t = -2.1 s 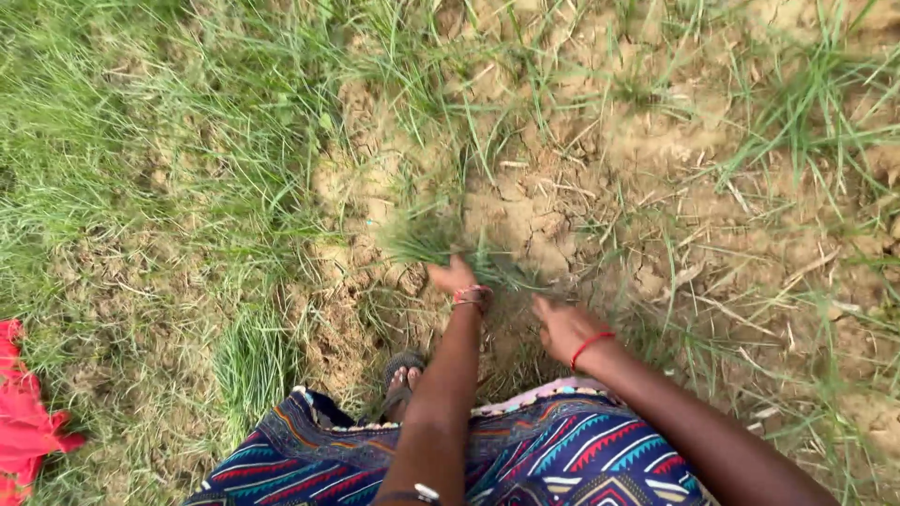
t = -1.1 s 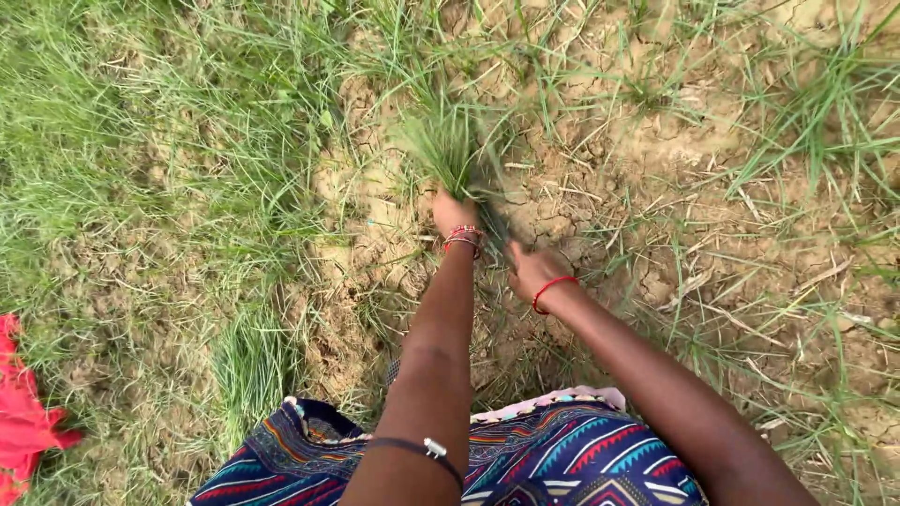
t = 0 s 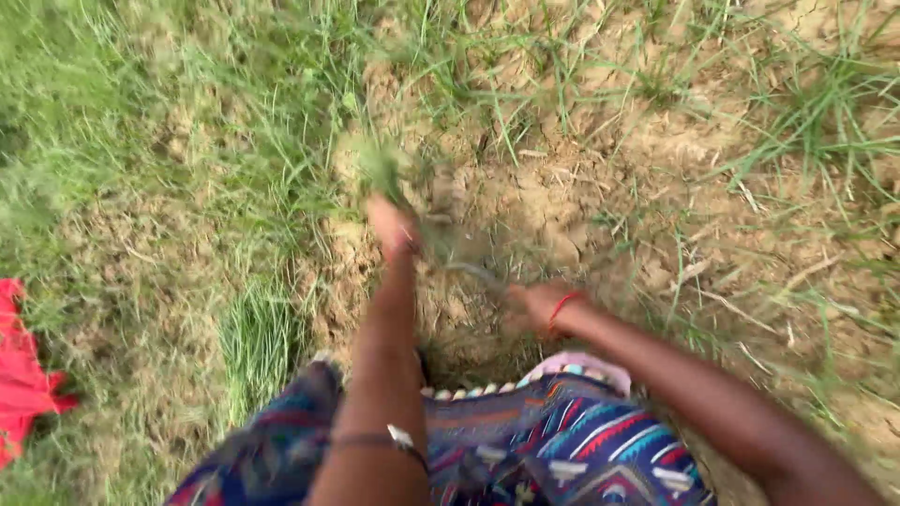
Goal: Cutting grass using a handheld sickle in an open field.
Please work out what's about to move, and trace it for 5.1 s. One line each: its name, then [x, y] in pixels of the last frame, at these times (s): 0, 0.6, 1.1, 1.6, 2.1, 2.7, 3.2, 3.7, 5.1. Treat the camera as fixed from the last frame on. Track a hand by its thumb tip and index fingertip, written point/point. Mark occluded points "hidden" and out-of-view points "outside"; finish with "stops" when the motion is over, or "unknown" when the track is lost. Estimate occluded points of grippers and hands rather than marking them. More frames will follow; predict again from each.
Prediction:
curved metal sickle: [481, 277] [509, 127] [457, 127] [451, 150] [457, 109] [454, 89] [446, 128] [455, 69] [422, 83]
bunch of green grass: [380, 171] [420, 59] [467, 53] [462, 43] [431, 53] [418, 39] [388, 29] [468, 5] [401, 25]
left hand: [399, 200]/[380, 195] [431, 113]/[417, 96] [471, 97]/[452, 78] [458, 83]/[454, 80] [455, 80]/[430, 84] [441, 68]/[410, 57] [415, 54]/[406, 51] [462, 45]/[458, 40] [416, 55]/[391, 60]
right hand: [523, 306]/[520, 284] [500, 186]/[517, 178] [449, 154]/[468, 138] [457, 189]/[466, 156] [453, 150]/[466, 125] [449, 137]/[461, 120] [452, 173]/[465, 145] [453, 101]/[469, 78] [427, 124]/[432, 99]

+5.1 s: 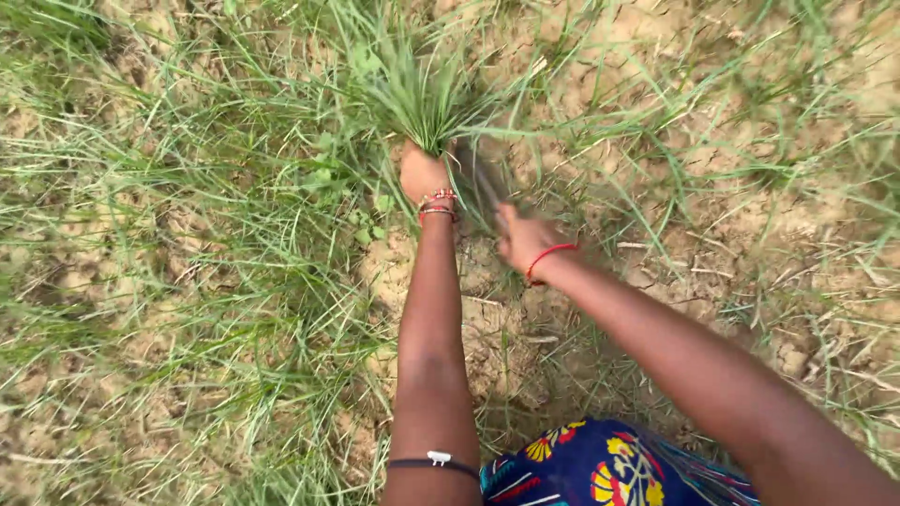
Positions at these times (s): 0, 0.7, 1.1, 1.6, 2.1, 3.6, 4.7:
curved metal sickle: [488, 188] [642, 284] [607, 254] [618, 209] [584, 233] [571, 143] [593, 171]
bunch of green grass: [425, 107] [526, 162] [602, 157] [562, 111] [535, 74] [523, 53] outside
left hand: [450, 143]/[412, 149] [547, 210]/[528, 207] [575, 203]/[562, 188] [587, 160]/[542, 134] [545, 115]/[535, 115] [539, 94]/[502, 86] [328, 493]/[262, 474]
right hand: [506, 240]/[503, 207] [642, 345]/[655, 303] [609, 304]/[612, 268] [616, 266]/[625, 232] [603, 289]/[603, 246] [580, 195]/[586, 163] [613, 236]/[616, 193]

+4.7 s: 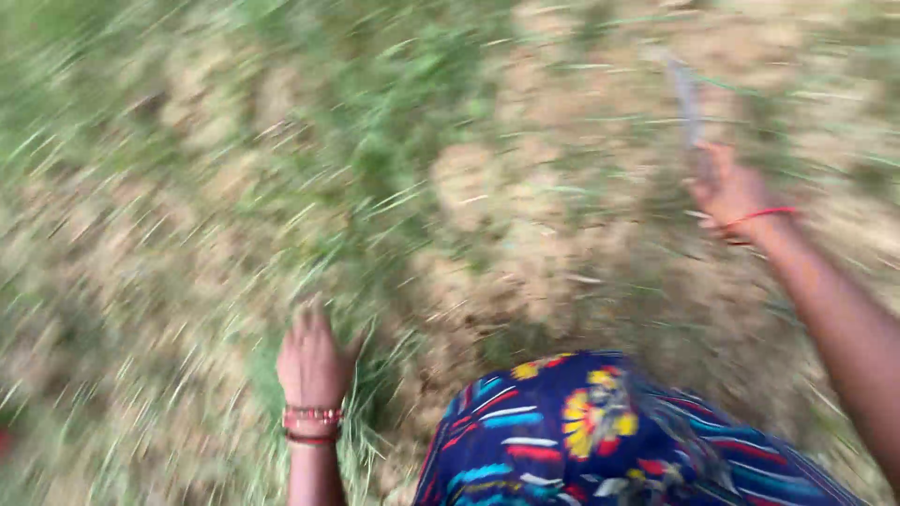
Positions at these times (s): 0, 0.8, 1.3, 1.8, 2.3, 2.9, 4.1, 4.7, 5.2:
curved metal sickle: [690, 115] [787, 207] [777, 199] [778, 213] [784, 144] [770, 151] outside outside outside
bunch of green grass: hidden [776, 120] [727, 113] [714, 92] [780, 75] [766, 77] [850, 143] [850, 64] [878, 83]
left hand: [365, 330]/[316, 297] [776, 157]/[758, 136] [722, 127]/[710, 115] [727, 91]/[711, 93] [756, 87]/[756, 79] [754, 101]/[742, 102] [858, 194]/[824, 152] [855, 96]/[828, 85] [832, 110]/[829, 101]
right hand: [687, 186]/[705, 145] [760, 268]/[785, 241] [750, 258]/[772, 230] [740, 279]/[768, 245] [758, 209]/[791, 185] [751, 206]/[768, 186] outside [885, 333]/outside outside

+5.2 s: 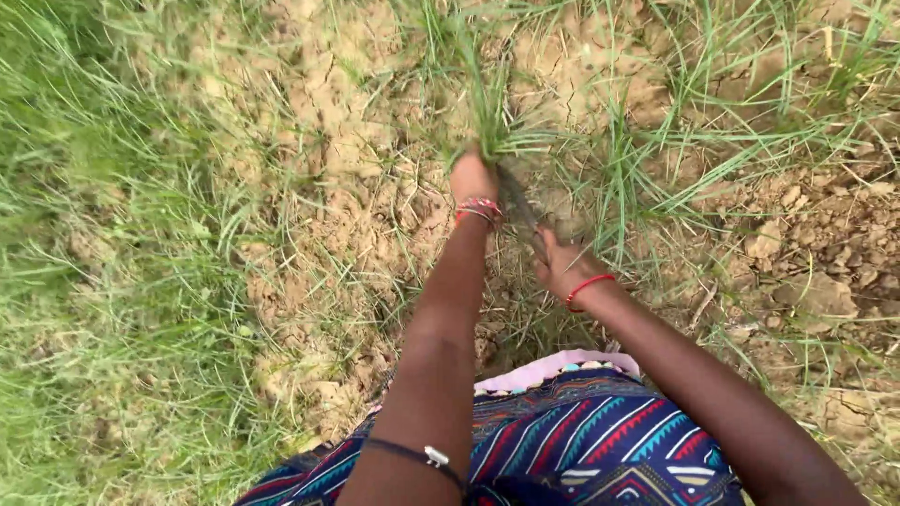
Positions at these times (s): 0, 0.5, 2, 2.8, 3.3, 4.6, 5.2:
curved metal sickle: [522, 207] [536, 164] [479, 200] [665, 298] [634, 284] [693, 283] [643, 252]
bunch of green grass: [489, 124] [498, 105] [401, 170] [518, 198] [609, 168] [595, 163] [608, 144]
left hand: [477, 160]/[473, 154] [509, 138]/[480, 113] [434, 175]/[414, 182] [546, 230]/[534, 218] [622, 193]/[599, 169] [603, 200]/[589, 185] [603, 177]/[594, 170]
right hand: [539, 270]/[543, 232] [546, 218]/[548, 182] [497, 252]/[496, 218] [656, 376]/[666, 321] [659, 334]/[652, 323] [694, 335]/[693, 300] [642, 305]/[660, 276]

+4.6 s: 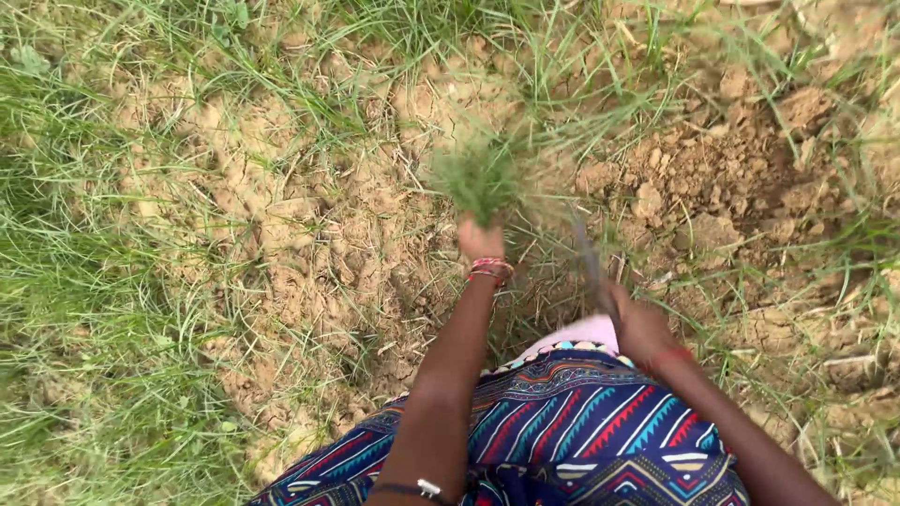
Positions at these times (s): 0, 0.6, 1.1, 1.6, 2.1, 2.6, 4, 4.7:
curved metal sickle: [591, 261] [538, 248] [539, 204] [526, 234] [520, 218] [570, 157] [552, 170] [392, 157]
bunch of green grass: [480, 184] [493, 164] [501, 138] [473, 123] [455, 124] [537, 93] [477, 89] [329, 101]
left hand: [496, 213]/[481, 204] [498, 193]/[489, 189] [513, 171]/[469, 149] [490, 159]/[471, 141] [485, 144]/[471, 141] [551, 137]/[520, 132] [489, 133]/[470, 111] [365, 127]/[361, 138]
right hand: [604, 307]/[597, 276] [551, 294]/[558, 263] [542, 247]/[548, 216] [558, 272]/[551, 241] [533, 272]/[535, 231] [586, 213]/[588, 194] [558, 225]/[561, 194] [404, 196]/[413, 173]

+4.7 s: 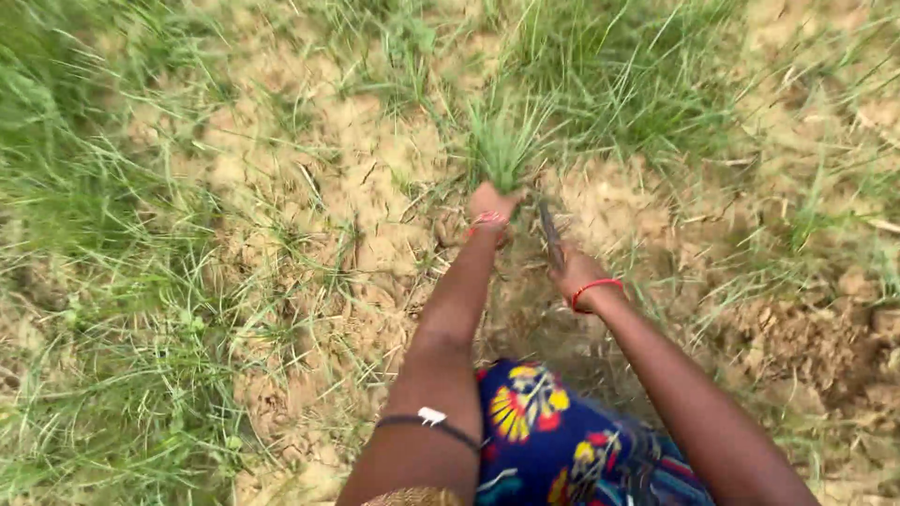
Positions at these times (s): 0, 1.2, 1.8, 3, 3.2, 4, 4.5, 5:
curved metal sickle: [550, 231] [522, 231] [509, 228] [496, 190] [499, 198] [430, 212] [454, 252] [584, 214]
bunch of green grass: [501, 155] [494, 133] [489, 156] [482, 119] [514, 113] [401, 145] [390, 158] [473, 87]
left hand: [530, 193]/[508, 197] [504, 181]/[486, 164] [497, 194]/[466, 184] [493, 157]/[464, 154] [485, 147]/[484, 143] [418, 186]/[383, 173] [397, 192]/[384, 178] [479, 128]/[474, 123]
right hand: [551, 272]/[561, 252] [522, 279]/[533, 256] [511, 272]/[517, 240] [492, 227]/[501, 208] [493, 220]/[500, 199] [436, 247]/[439, 221] [474, 298]/[468, 262] [583, 263]/[594, 231]

